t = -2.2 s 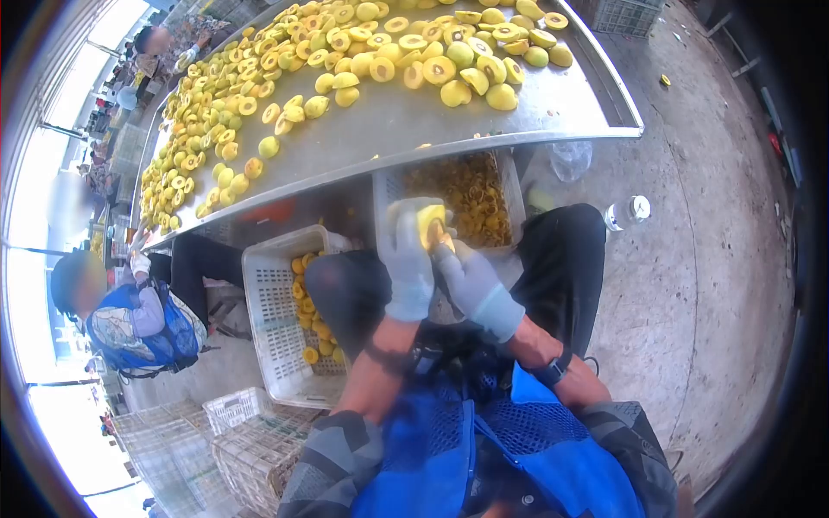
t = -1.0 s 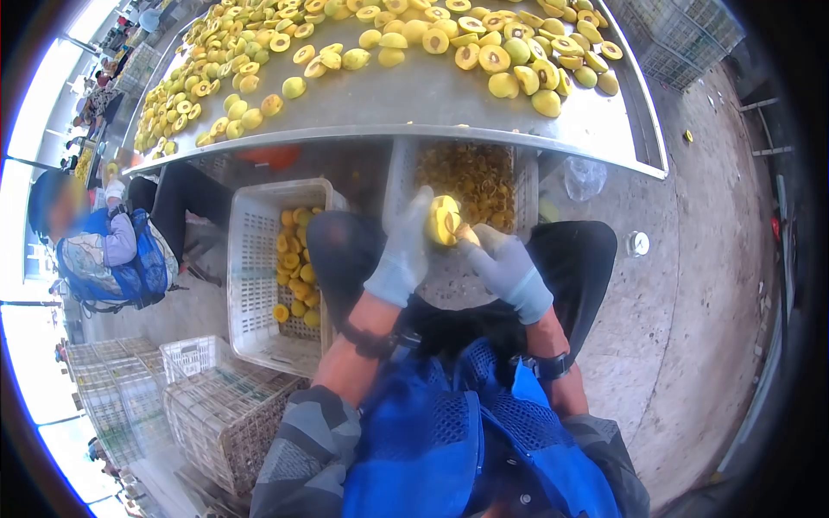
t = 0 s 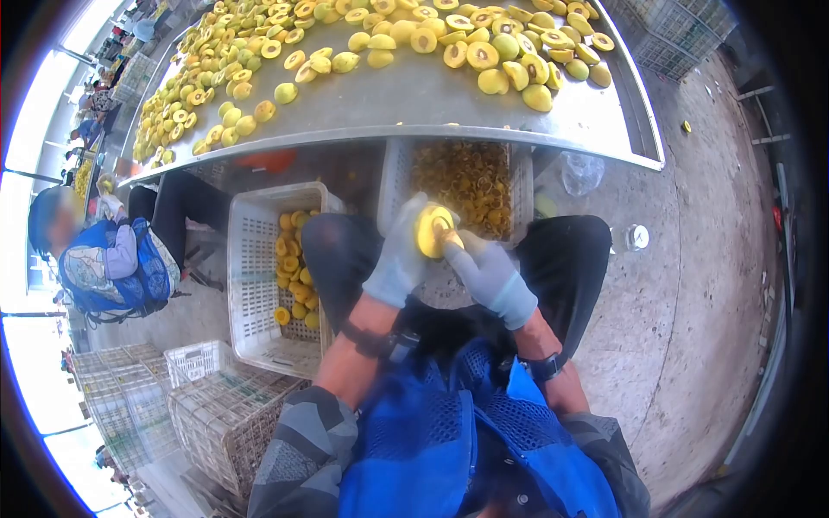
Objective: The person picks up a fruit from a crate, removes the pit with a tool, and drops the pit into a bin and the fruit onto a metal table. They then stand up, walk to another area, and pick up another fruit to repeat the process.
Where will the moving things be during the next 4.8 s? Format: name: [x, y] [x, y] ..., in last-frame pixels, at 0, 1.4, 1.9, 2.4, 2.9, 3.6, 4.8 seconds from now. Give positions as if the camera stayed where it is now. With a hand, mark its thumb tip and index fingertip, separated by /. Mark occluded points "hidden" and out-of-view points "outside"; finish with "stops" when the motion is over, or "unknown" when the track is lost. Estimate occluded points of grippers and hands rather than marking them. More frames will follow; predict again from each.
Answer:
wooden-handled pitting tool: [449, 240] [467, 228] [457, 241] [455, 232] [458, 205] [469, 200] [464, 192]
yellow peach half: [435, 231] [453, 213] [459, 219] [451, 207] [279, 196] hidden hidden
yellow peach half: [380, 58] [380, 58] [380, 58] [380, 58] [380, 58] [380, 58] [415, 88]
left hand: [413, 197]/[448, 214] [433, 179]/[455, 191] [435, 176]/[471, 206] [417, 169]/[457, 191] [250, 176]/[273, 169] [251, 244]/[252, 243] [412, 102]/[411, 79]
right hand: [447, 243]/[445, 245] [469, 231]/[457, 258] [457, 235]/[460, 273] [449, 241]/[447, 249] [460, 213]/[460, 220] [472, 201]/[461, 219] [469, 198]/[456, 210]

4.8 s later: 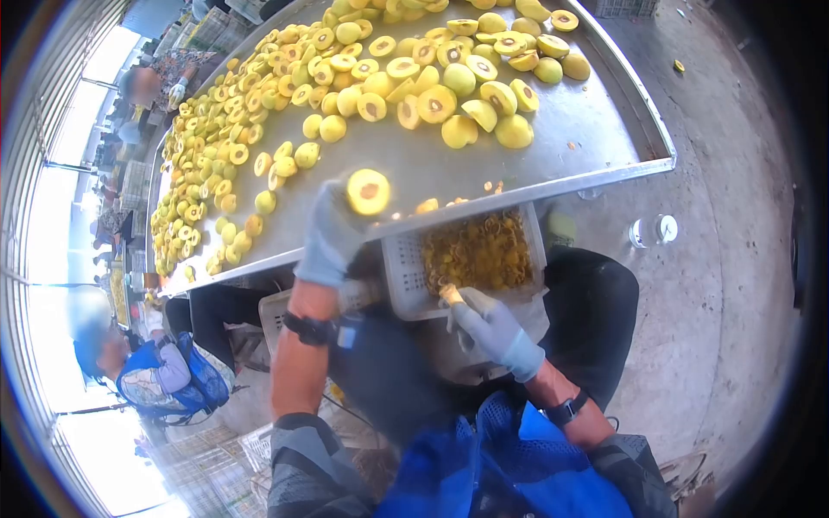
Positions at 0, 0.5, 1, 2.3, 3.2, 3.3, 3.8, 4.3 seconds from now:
wooden-handled pitting tool: [449, 295] [472, 311] [468, 325] [477, 305] [462, 277] [464, 273] [461, 283] [474, 314]
yellow peach half: [368, 192] [439, 308] [456, 330] [396, 308] hidden hidden hidden hidden
yellow peach half: [307, 155] [307, 155] [307, 155] [307, 155] [307, 155] [308, 154] [332, 177] [431, 281]
left hand: [372, 205]/[362, 177] [420, 281]/[443, 261] [416, 284]/[458, 274] [354, 273]/[392, 266] [303, 169]/[291, 157] [309, 161]/[291, 148] [322, 174]/[327, 167] [397, 267]/[435, 247]
right hand: [454, 305]/[447, 313] [469, 326]/[465, 324] [462, 340]/[461, 330] [491, 304]/[473, 334] [463, 281]/[460, 307] [462, 281]/[460, 303] [460, 287]/[457, 309] [475, 320]/[463, 344]

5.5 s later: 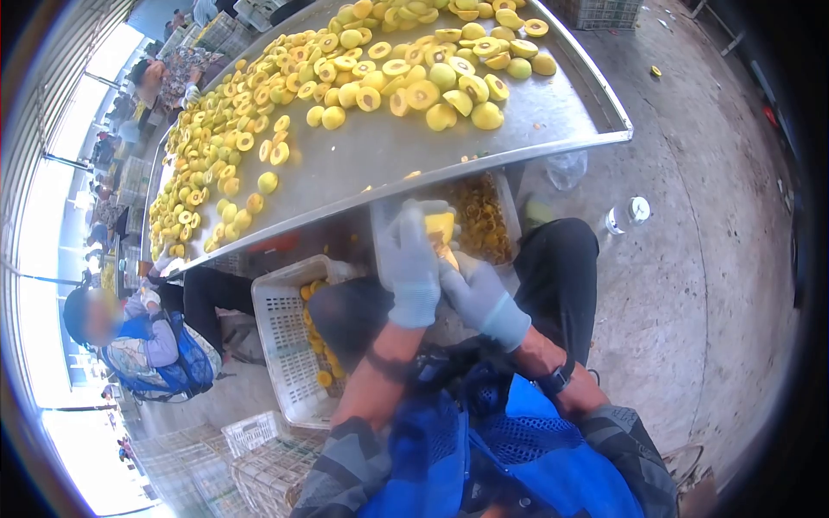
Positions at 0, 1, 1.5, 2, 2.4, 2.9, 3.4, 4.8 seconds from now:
wooden-handled pitting tool: [447, 256] [458, 239] [437, 233] [442, 235] [437, 234] [446, 248] [435, 268] [437, 265]
yellow peach half: [439, 229] [331, 243] hidden hidden hidden hidden hidden hidden
yellow-green peach half: [267, 183] [267, 183] [267, 183] [269, 179] [287, 196] [391, 221] [412, 252] [423, 249]
left hand: [411, 205]/[441, 209] [303, 225]/[325, 219] [247, 265]/[245, 260] [277, 182]/[262, 176] [293, 192]/[277, 184] [407, 227]/[406, 202] [379, 235]/[414, 219] [390, 232]/[426, 228]
right hand: [437, 265]/[436, 273] [470, 230]/[454, 263] [444, 226]/[436, 259] [441, 232]/[440, 258] [438, 235]/[437, 261] [447, 250]/[438, 279] [429, 279]/[431, 277] [429, 270]/[427, 277]

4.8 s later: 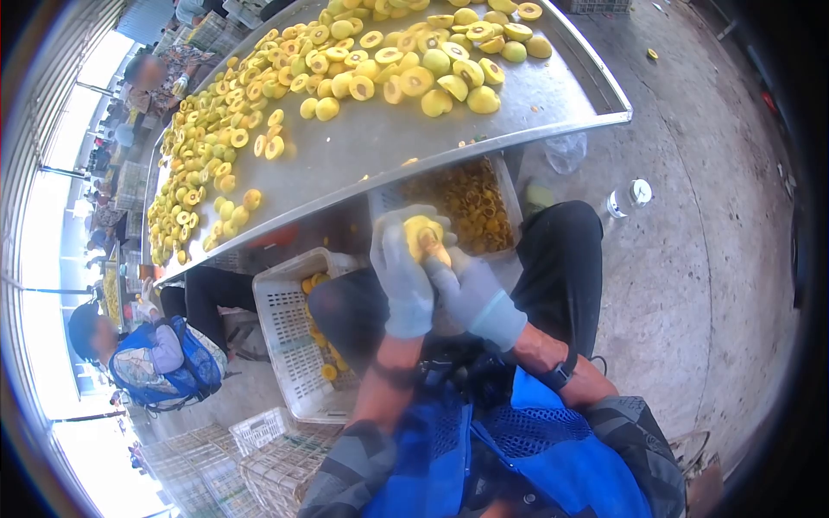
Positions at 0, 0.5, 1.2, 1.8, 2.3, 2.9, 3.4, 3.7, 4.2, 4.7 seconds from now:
wooden-handled pitting tool: [438, 253] [432, 259] [431, 258] [429, 271] [426, 257] [440, 248] [447, 238] [433, 240] [445, 243] [460, 227]
yellow-green peach half: [422, 237] [417, 241] [418, 237] [421, 247] [418, 238] [426, 227] [265, 284] hidden hidden hidden
left hand: [388, 220]/[425, 215] [383, 216]/[425, 223] [389, 228]/[421, 216] [401, 217]/[434, 228] [393, 209]/[427, 226] [400, 204]/[422, 220] [266, 267]/[268, 271] [309, 271]/[302, 256] [432, 238]/[429, 219] [371, 181]/[364, 166]
right hand: [430, 259]/[428, 266] [427, 267]/[423, 284] [431, 259]/[425, 294] [436, 261]/[450, 299] [424, 258]/[423, 287] [433, 257]/[444, 259] [442, 247]/[452, 240] [432, 252]/[439, 237] [440, 251]/[445, 235] [455, 234]/[453, 230]

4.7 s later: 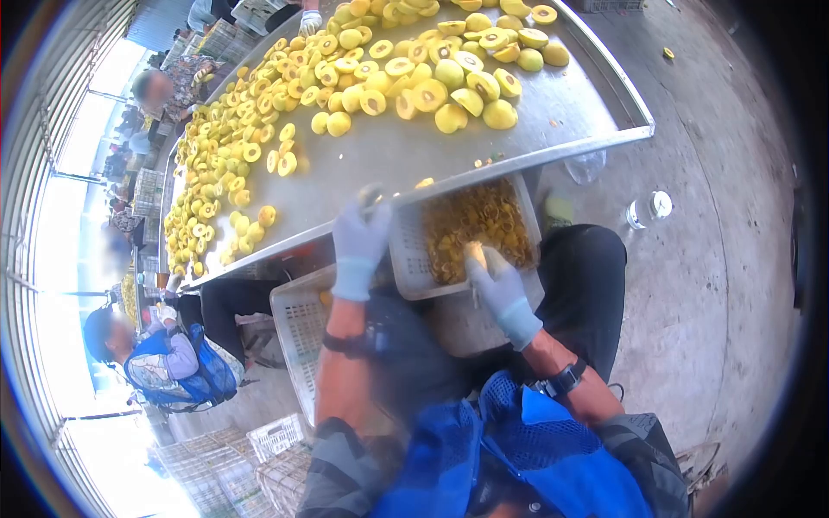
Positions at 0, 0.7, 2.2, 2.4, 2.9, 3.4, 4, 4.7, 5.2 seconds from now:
wooden-handled pitting tool: [475, 254] [460, 252] [440, 293] [436, 289] [437, 291] [440, 286] [441, 291] [442, 283] [447, 291]
yellow peach half: [338, 123] [334, 118] [411, 280] [413, 282] [415, 283] [420, 271] [433, 274] [426, 270] [438, 273]
left hand: [384, 207]/[376, 190] [348, 129]/[330, 115] [372, 262]/[420, 249] [372, 265]/[415, 250] [375, 270]/[414, 252] [384, 251]/[424, 246] [407, 246]/[437, 253] [404, 276]/[421, 253] [401, 252]/[438, 251]
right hand: [470, 261]/[469, 255] [457, 255]/[453, 261] [439, 305]/[443, 314] [437, 302]/[440, 310] [437, 299]/[438, 315] [437, 299]/[441, 299] [435, 302]/[452, 286] [440, 293]/[446, 301] [446, 301]/[443, 323]

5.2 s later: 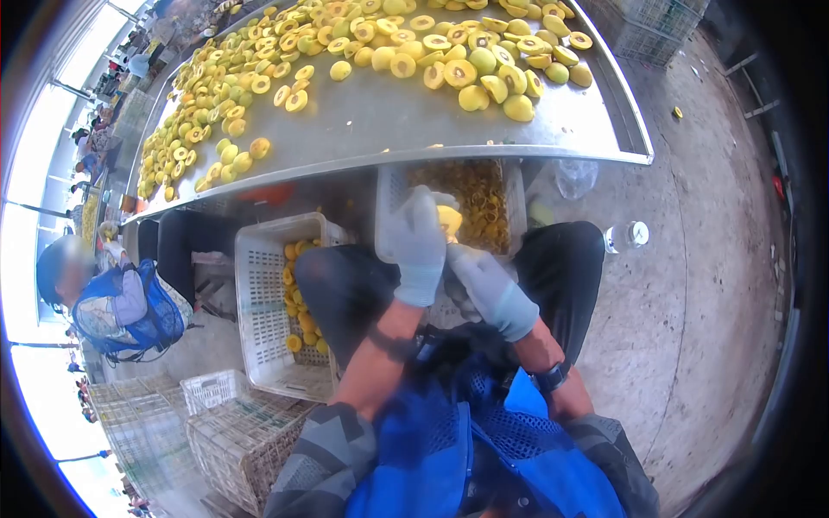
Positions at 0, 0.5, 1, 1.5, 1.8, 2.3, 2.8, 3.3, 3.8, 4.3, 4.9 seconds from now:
wooden-handled pitting tool: [452, 242] [451, 247] [454, 259] [460, 263] [460, 255] [454, 246] [466, 231] [462, 237] [452, 201] [434, 211] [465, 216]
yellow peach half: [448, 221] [451, 227] [459, 235] [465, 234] [466, 230] [456, 226] [341, 255] [261, 276] hidden hidden hidden
left hand: [419, 192]/[450, 203] [428, 196]/[455, 210] [447, 197]/[466, 225] [451, 209]/[470, 223] [462, 188]/[477, 227] [438, 189]/[456, 213] [431, 180]/[434, 201] [248, 266]/[254, 259] [302, 326]/[311, 323] [317, 332]/[319, 330] [288, 303]/[294, 306]
right hand: [451, 250]/[440, 275] [451, 247]/[451, 282] [457, 249]/[464, 285] [469, 255]/[470, 291] [473, 246]/[469, 279] [451, 244]/[450, 273] [463, 240]/[473, 239] [463, 249]/[468, 242] [454, 216]/[461, 197] [441, 224]/[447, 212] [480, 233]/[477, 226]

